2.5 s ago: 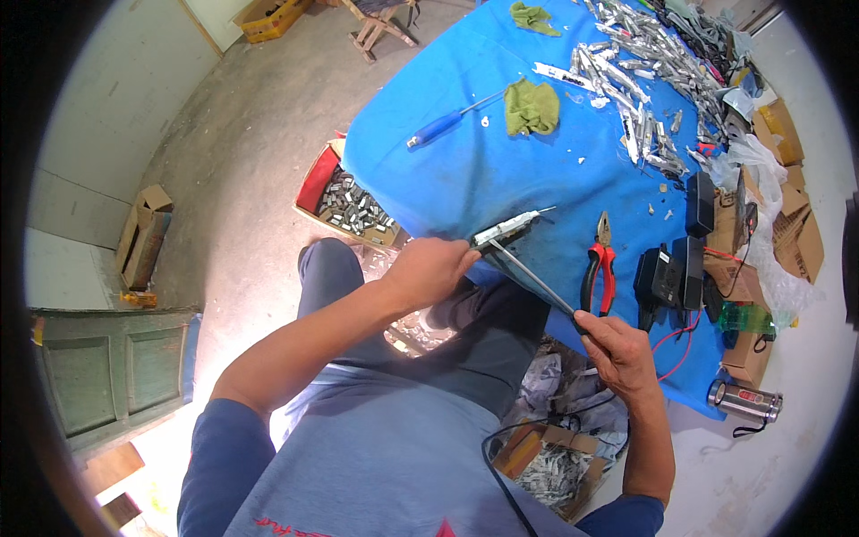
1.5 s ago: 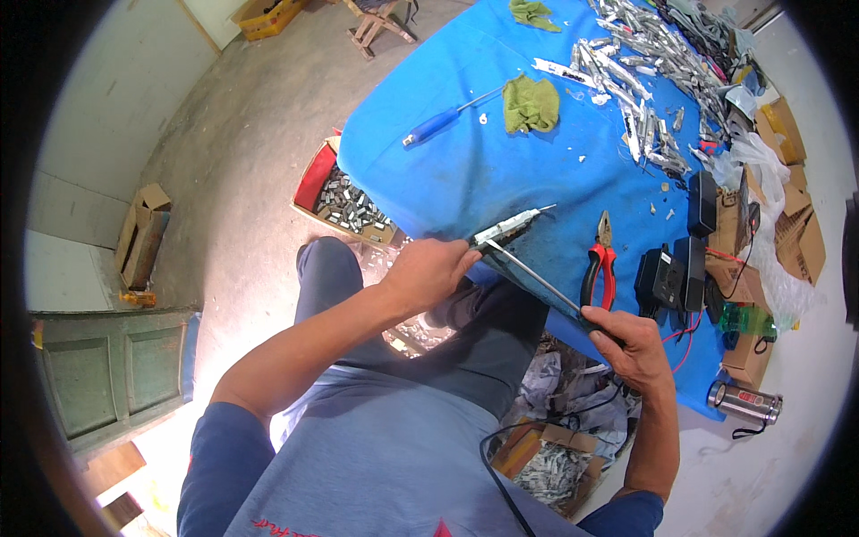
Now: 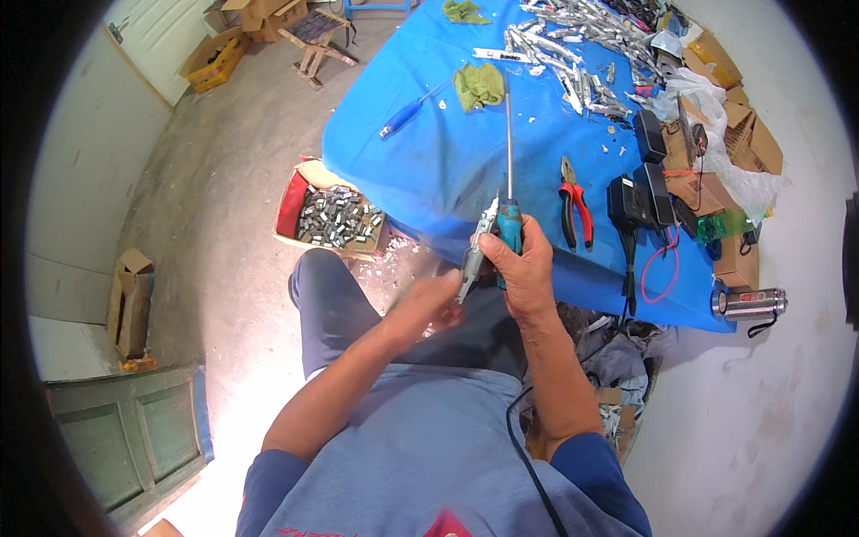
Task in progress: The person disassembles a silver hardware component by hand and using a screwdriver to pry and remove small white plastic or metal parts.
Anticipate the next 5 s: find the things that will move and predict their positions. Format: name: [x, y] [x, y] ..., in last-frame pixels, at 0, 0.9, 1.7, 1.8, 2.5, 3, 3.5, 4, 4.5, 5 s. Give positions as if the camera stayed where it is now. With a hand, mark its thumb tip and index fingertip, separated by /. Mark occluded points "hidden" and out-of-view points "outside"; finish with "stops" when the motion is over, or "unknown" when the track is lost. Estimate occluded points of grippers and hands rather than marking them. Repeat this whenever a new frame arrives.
silver metal hardware component: [476, 250] [429, 290] [467, 318] [468, 321] [458, 313] [449, 308] [455, 307] [457, 299] [465, 266] [490, 174]
long screwdriver with teal handle: [510, 181] [488, 272] [519, 220] [511, 218] [514, 211] [512, 223] [515, 220] [505, 213] [493, 224] [485, 133]
left hand: [450, 268]/[458, 306] [423, 279]/[453, 311] [414, 321]/[415, 345] [409, 318]/[411, 343] [438, 330]/[440, 348] [449, 328]/[445, 342] [427, 315]/[449, 343] [441, 308]/[461, 341] [453, 285]/[469, 311] [445, 231]/[452, 262]
right hand: [484, 237]/[495, 223] [439, 348]/[459, 335] [524, 309]/[532, 288] [523, 306]/[531, 286] [504, 291]/[511, 275] [483, 286]/[495, 272] [483, 274]/[496, 263] [475, 260]/[483, 257] [460, 288]/[472, 277] [509, 193]/[510, 174]

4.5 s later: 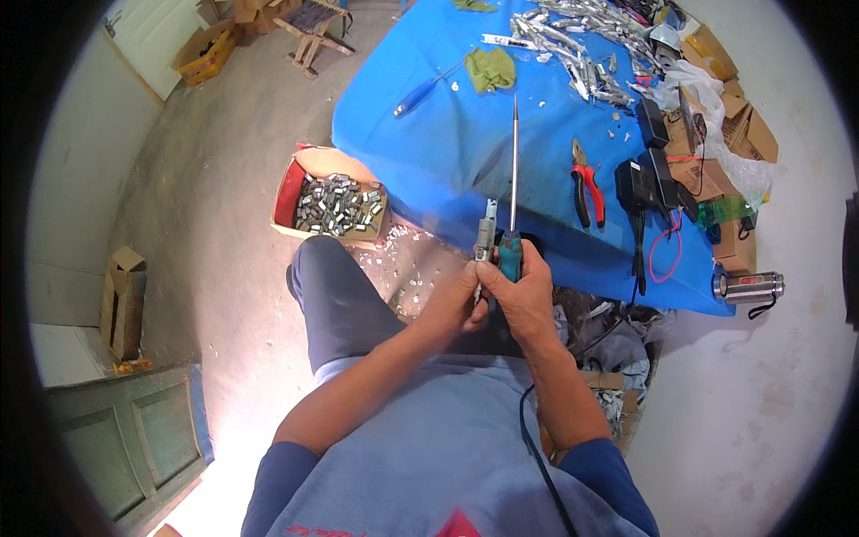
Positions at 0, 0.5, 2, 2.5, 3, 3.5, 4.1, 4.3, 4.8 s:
silver metal hardware component: [485, 244] [508, 152] [484, 168] [489, 165] stops
long screwdriver with teal handle: [513, 201] [502, 113] [483, 128] [514, 114] [551, 231] [557, 221] [561, 204] [564, 195] [568, 184]
left hand: [473, 264]/[489, 291] [462, 210]/[468, 242] [466, 173]/[454, 168] [459, 168]/[456, 164] [459, 176]/[457, 169] [460, 179]/[460, 172] [465, 176]/[458, 175] stops
right hand: [481, 267]/[491, 256] [526, 171]/[527, 153] [509, 167]/[515, 152] [520, 151]/[527, 137] [582, 274]/[578, 247] [586, 265]/[585, 235] [598, 249]/[588, 217] [599, 238]/[588, 207] [611, 208]/[592, 192]

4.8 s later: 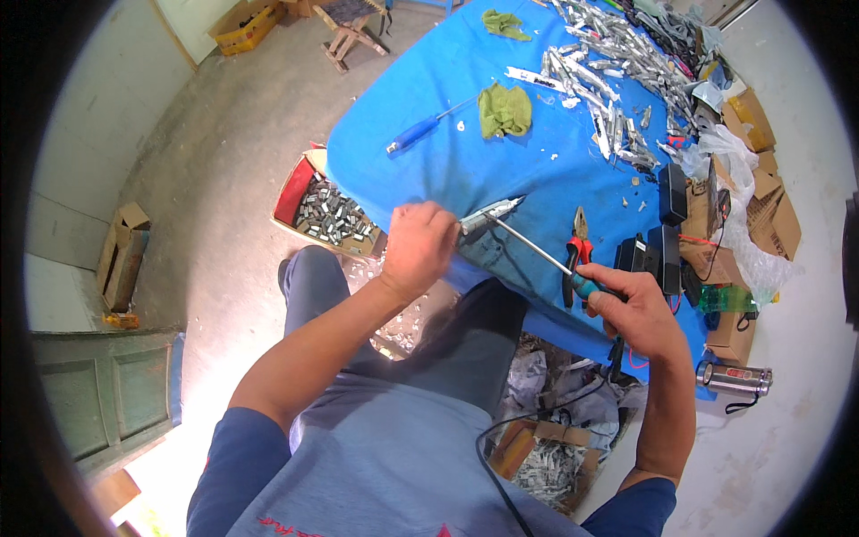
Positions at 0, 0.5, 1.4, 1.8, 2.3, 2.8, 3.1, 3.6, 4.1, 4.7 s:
long screwdriver with teal handle: [556, 263] [546, 282] [546, 278] [550, 276] [547, 276] [548, 271] [550, 266] [548, 271] [570, 291] [547, 272]
right hand: [595, 300]/[581, 276] [572, 324]/[570, 296] [576, 323]/[575, 294] [581, 321]/[579, 292] [578, 320]/[576, 291] [577, 318]/[574, 288] [580, 309]/[575, 280] [575, 302]/[559, 291] [598, 340]/[595, 317] [577, 311]/[573, 285]

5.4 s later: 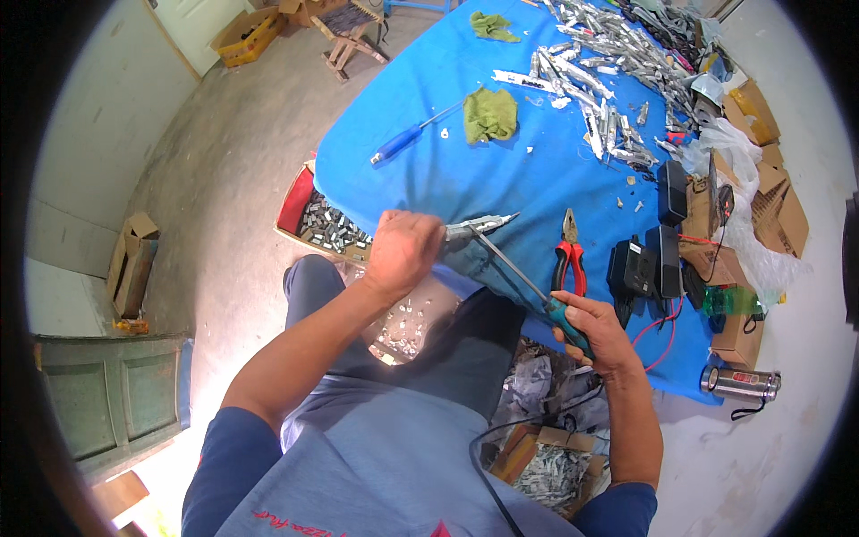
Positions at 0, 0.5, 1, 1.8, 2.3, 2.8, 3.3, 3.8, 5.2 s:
silver metal hardware component: [471, 227] [472, 228] [475, 235] [465, 311] [470, 279] [449, 247] [453, 246] [456, 240] [461, 240]
long screwdriver with teal handle: [532, 286] [529, 290] [540, 240] [471, 261] [490, 211] [520, 313] [505, 325] [518, 310] [512, 301]
left hand: [438, 232]/[435, 228] [443, 233]/[437, 229] [446, 245]/[440, 243] [424, 306]/[417, 292] [447, 299]/[437, 287] [442, 263]/[422, 268] [448, 265]/[422, 270] [456, 260]/[429, 271] [460, 261]/[436, 278]
right hand: [569, 310]/[551, 297] [556, 330]/[557, 304] [522, 283]/[522, 281] [490, 318]/[477, 304] [499, 243]/[490, 247] [542, 370]/[544, 334] [530, 369]/[527, 342] [550, 348]/[540, 323] [536, 351]/[536, 312]

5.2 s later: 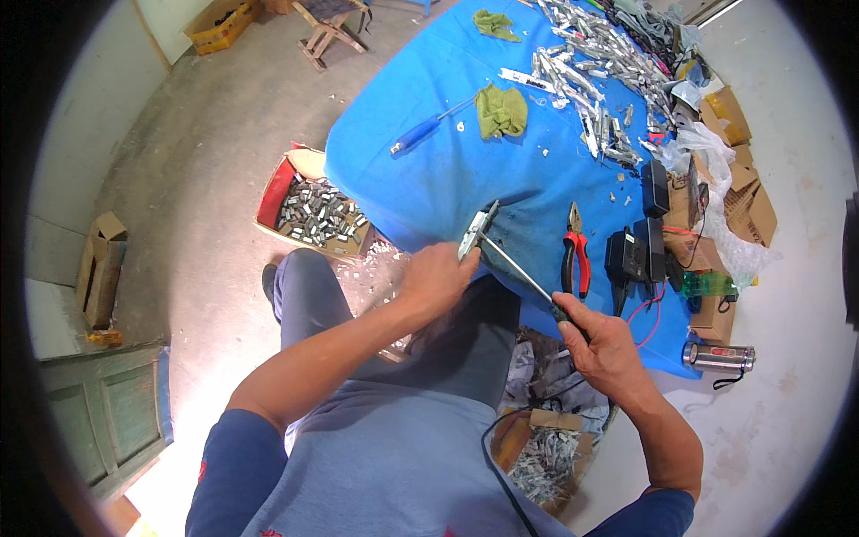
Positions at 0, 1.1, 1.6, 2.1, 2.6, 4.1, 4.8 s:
long screwdriver with teal handle: [537, 287] [539, 295] [541, 288] [539, 276] [539, 286] [558, 262] [522, 245]
right hand: [562, 331]/[559, 296] [565, 334]/[556, 308] [572, 321]/[560, 302] [571, 318]/[564, 288] [567, 314]/[557, 296] [600, 287]/[585, 265] [553, 285]/[562, 273]

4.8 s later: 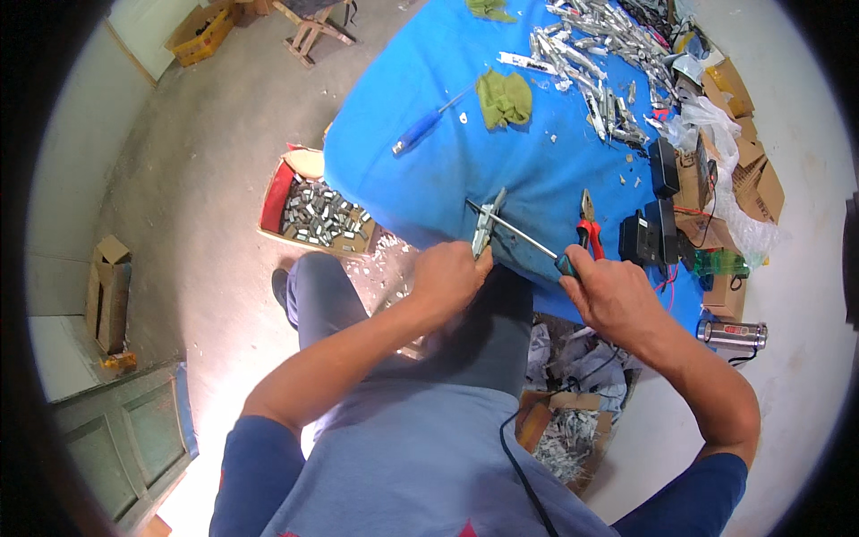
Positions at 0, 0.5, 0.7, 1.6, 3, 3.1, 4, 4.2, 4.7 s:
silver metal hardware component: [486, 226] [499, 235] [499, 251] [437, 253] [461, 375] [460, 373] [492, 384] [497, 378] [482, 371]
long screwdriver with teal handle: [541, 248] [562, 263] [542, 300] [519, 375] [557, 207] stops
left hand: [489, 252]/[462, 270] [501, 257]/[474, 270] [502, 271]/[476, 284] [448, 281]/[432, 293] [454, 351]/[460, 367] [445, 342]/[456, 360] [452, 372]/[452, 386] [456, 378]/[451, 391] [454, 376]/[449, 378]
right hand: [571, 283]/[580, 269] [597, 285]/[577, 284] [554, 337]/[552, 316] [531, 414]/[539, 390] [468, 355]/[462, 350] [470, 358]/[466, 352] [520, 374]/[514, 346] [530, 381]/[521, 359] [524, 402]/[515, 381]

